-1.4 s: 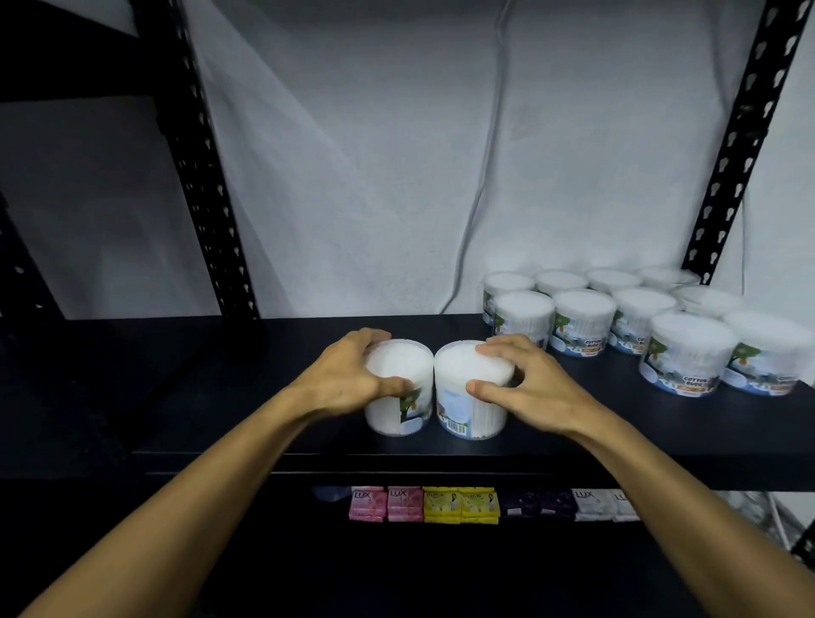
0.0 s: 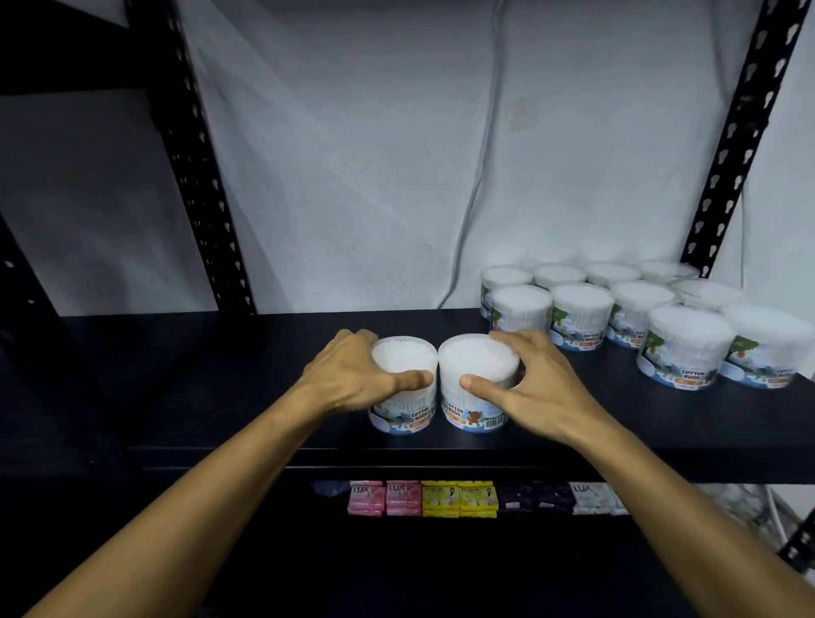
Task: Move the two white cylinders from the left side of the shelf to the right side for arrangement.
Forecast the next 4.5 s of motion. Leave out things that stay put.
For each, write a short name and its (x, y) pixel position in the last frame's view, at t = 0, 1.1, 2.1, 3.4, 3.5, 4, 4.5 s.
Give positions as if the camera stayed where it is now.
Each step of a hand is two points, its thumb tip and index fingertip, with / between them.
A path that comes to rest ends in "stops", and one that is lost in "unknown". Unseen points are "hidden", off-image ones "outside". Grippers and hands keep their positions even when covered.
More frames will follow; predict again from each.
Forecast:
white cotton bud tub: (402, 384) (411, 385) (411, 384) (532, 361) (538, 358) (541, 351) (540, 351)
white cotton bud tub: (476, 381) (486, 383) (487, 381) (603, 361) (608, 359) (610, 350) (610, 349)
left hand: (434, 373)/(383, 351) (426, 386)/(401, 336) (423, 401)/(400, 328) (534, 376)/(515, 330) (540, 373)/(520, 327) (545, 363)/(524, 320) (546, 363)/(523, 318)
right hand: (465, 379)/(486, 331) (492, 394)/(489, 349) (497, 398)/(494, 331) (615, 380)/(615, 339) (619, 377)/(620, 337) (633, 360)/(621, 323) (641, 362)/(622, 321)

